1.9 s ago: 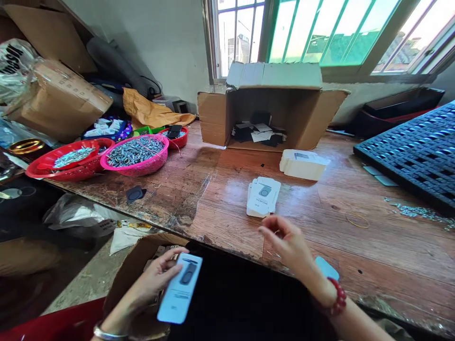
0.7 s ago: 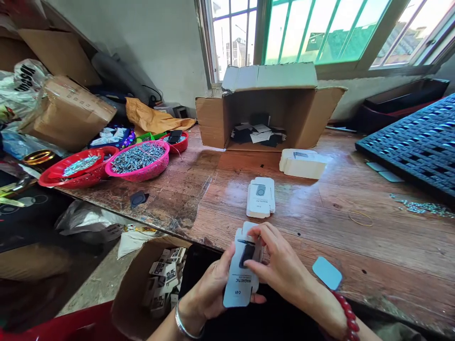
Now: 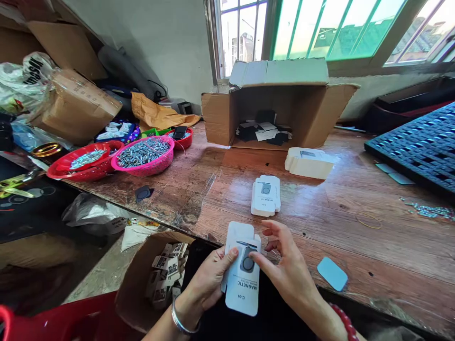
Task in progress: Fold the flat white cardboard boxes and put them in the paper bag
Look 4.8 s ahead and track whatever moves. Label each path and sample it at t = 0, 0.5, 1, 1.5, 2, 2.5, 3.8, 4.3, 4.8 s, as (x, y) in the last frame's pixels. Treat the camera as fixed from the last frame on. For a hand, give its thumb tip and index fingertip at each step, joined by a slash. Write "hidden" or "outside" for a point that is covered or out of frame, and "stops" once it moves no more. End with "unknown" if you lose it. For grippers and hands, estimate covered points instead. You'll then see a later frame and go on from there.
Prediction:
white printed cardboard box: (243, 269) (245, 280) (248, 303) (252, 315) (253, 320) (255, 321) (163, 272) hidden hidden
white printed cardboard box: (266, 194) (266, 194) (266, 194) (266, 194) (266, 194) (266, 194) (263, 195) (242, 227) (250, 264)
left hand: (243, 251)/(250, 255) (244, 266)/(230, 245) (243, 279)/(238, 277) (248, 291)/(241, 283) (249, 292)/(239, 271) (253, 304)/(243, 279) (165, 252)/(160, 244) (224, 217)/(248, 221) (240, 245)/(259, 246)
right hand: (254, 251)/(260, 226) (251, 262)/(250, 253) (249, 274)/(253, 285) (254, 273)/(250, 267) (252, 284)/(248, 286) (260, 288)/(255, 295) (267, 210)/(263, 203) (264, 252)/(251, 243) (257, 245)/(252, 233)

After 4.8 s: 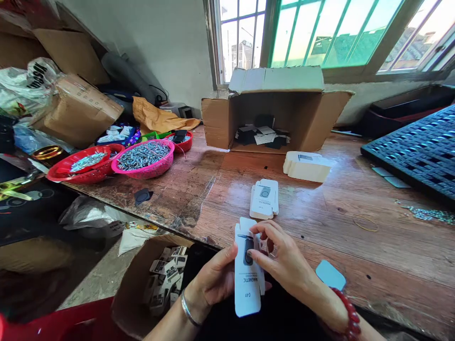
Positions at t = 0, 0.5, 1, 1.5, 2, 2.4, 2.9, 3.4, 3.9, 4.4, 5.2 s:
white printed cardboard box: (248, 266) (240, 264) (241, 264) (243, 285) (241, 283) (244, 279) (244, 286) (249, 298) (248, 295) (247, 313) hidden
left hand: (239, 247)/(258, 248) (239, 248)/(247, 254) (238, 254)/(226, 233) (235, 260)/(233, 245) (242, 259)/(234, 254) (243, 263)/(236, 251) (243, 263)/(231, 241) (252, 278)/(243, 259) (250, 276)/(243, 255) (243, 289)/(241, 285) unknown
right hand: (255, 248)/(251, 236) (256, 244)/(258, 226) (251, 249)/(250, 247) (254, 260)/(249, 250) (252, 255)/(250, 260) (255, 252)/(253, 254) (254, 259)/(247, 263) (255, 261)/(250, 266) (257, 265)/(248, 270) (255, 286)/(254, 288) (265, 213)/(261, 209)

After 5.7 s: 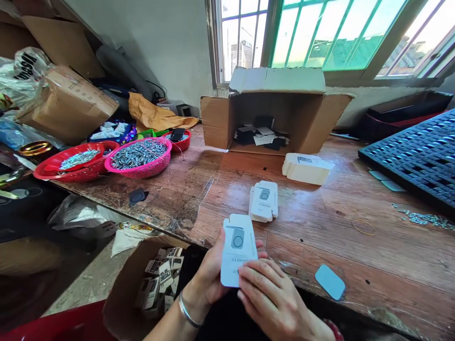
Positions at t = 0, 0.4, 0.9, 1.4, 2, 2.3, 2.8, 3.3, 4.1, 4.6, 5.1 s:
white printed cardboard box: (238, 250) (246, 281) (240, 313) (242, 306) (234, 321) (235, 330) (236, 337) outside outside outside (145, 277)
left hand: (224, 226)/(254, 239) (242, 255)/(263, 274) (252, 309)/(254, 292) (241, 299)/(236, 293) (236, 322)/(220, 281) (237, 337)/(227, 294) (235, 317)/(225, 306) (239, 324)/(227, 299) (238, 327)/(233, 312) (235, 327)/(233, 327) (158, 265)/(150, 258)
right hand: (251, 285)/(242, 278) (253, 262)/(253, 255) (250, 286)/(259, 290) (246, 282)/(246, 296) (245, 304)/(244, 279) (245, 306)/(241, 298) (241, 304)/(237, 292) (238, 310)/(234, 309) (243, 323)/(232, 322) (241, 322)/(238, 329) (263, 217)/(259, 208)

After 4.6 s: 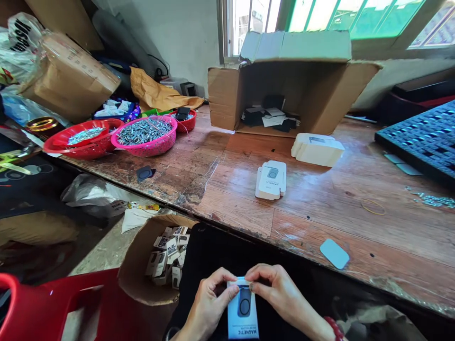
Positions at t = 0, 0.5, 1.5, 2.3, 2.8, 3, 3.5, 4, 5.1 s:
white printed cardboard box: (242, 308) (156, 244) hidden hidden hidden hidden hidden hidden hidden
white printed cardboard box: (271, 179) (270, 179) (245, 235) (241, 250) (241, 262) (243, 265) (244, 297) (248, 301) (250, 304)
left hand: (241, 288)/(238, 289) (168, 235)/(159, 230) (236, 217)/(259, 227) (239, 237)/(247, 242) (235, 251)/(222, 231) (236, 256)/(229, 233) (237, 285)/(235, 277) (239, 284)/(237, 267) (244, 293)/(239, 262)
right hand: (246, 284)/(243, 290) (271, 194)/(266, 186) (258, 240)/(255, 226) (251, 239)/(249, 236) (250, 247)/(250, 239) (253, 249)/(251, 238) (249, 269)/(250, 283) (248, 265)/(243, 260) (254, 271)/(252, 277)

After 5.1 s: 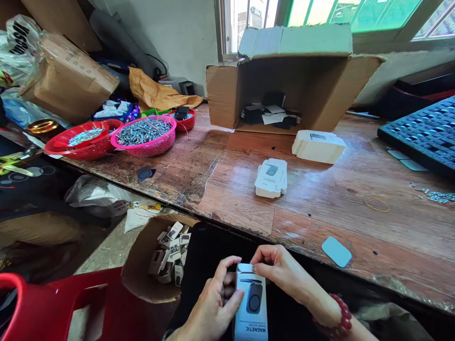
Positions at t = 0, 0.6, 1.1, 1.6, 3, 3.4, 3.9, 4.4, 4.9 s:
white printed cardboard box: (251, 303) (249, 304) (244, 301) (158, 257) hidden hidden hidden hidden hidden
white printed cardboard box: (271, 177) (271, 177) (271, 177) (270, 177) (249, 275) (241, 258) (240, 277) (239, 296) (237, 302)
left hand: (245, 292)/(240, 260) (243, 286)/(248, 268) (240, 278)/(243, 274) (161, 239)/(154, 230) (256, 265)/(265, 261) (239, 242)/(243, 248) (236, 262)/(224, 243) (235, 282)/(235, 274) (234, 276)/(225, 254)
right hand: (255, 270)/(253, 275) (254, 281)/(253, 276) (250, 270)/(246, 276) (266, 191)/(264, 181) (257, 260)/(263, 262) (248, 251)/(246, 264) (249, 258)/(249, 249) (245, 272)/(249, 284) (243, 272)/(240, 272)

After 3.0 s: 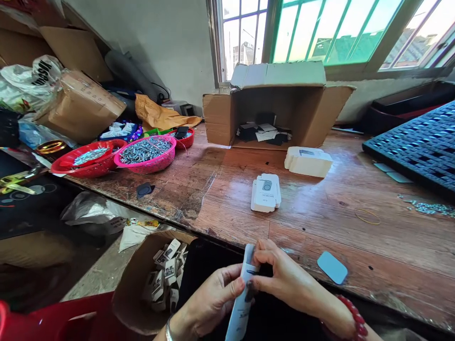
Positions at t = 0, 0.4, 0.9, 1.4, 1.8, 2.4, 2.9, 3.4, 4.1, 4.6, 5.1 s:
white printed cardboard box: (242, 294) (235, 275) (235, 298) (234, 320) (232, 326) (235, 327) (235, 329) (233, 329) (164, 279) hidden hidden
white printed cardboard box: (266, 192) (266, 192) (266, 192) (266, 192) (266, 192) (266, 192) (266, 192) (266, 192) (264, 192) (237, 253) (234, 300)
left hand: (249, 282)/(259, 279) (233, 259)/(238, 266) (231, 281)/(220, 260) (230, 304)/(231, 295) (230, 297)/(221, 273) (233, 312)/(231, 287) (233, 316)/(229, 283) (230, 307)/(233, 301) (164, 254)/(159, 249) (217, 225)/(247, 234) (241, 287)/(250, 280)
right hand: (252, 279)/(258, 279) (243, 269)/(242, 283) (244, 276)/(244, 266) (241, 292)/(246, 306) (238, 292)/(235, 293) (236, 296)/(235, 294) (245, 295)/(239, 300) (243, 304)/(238, 304) (267, 207)/(262, 199) (250, 295)/(231, 286) (248, 285)/(240, 277)

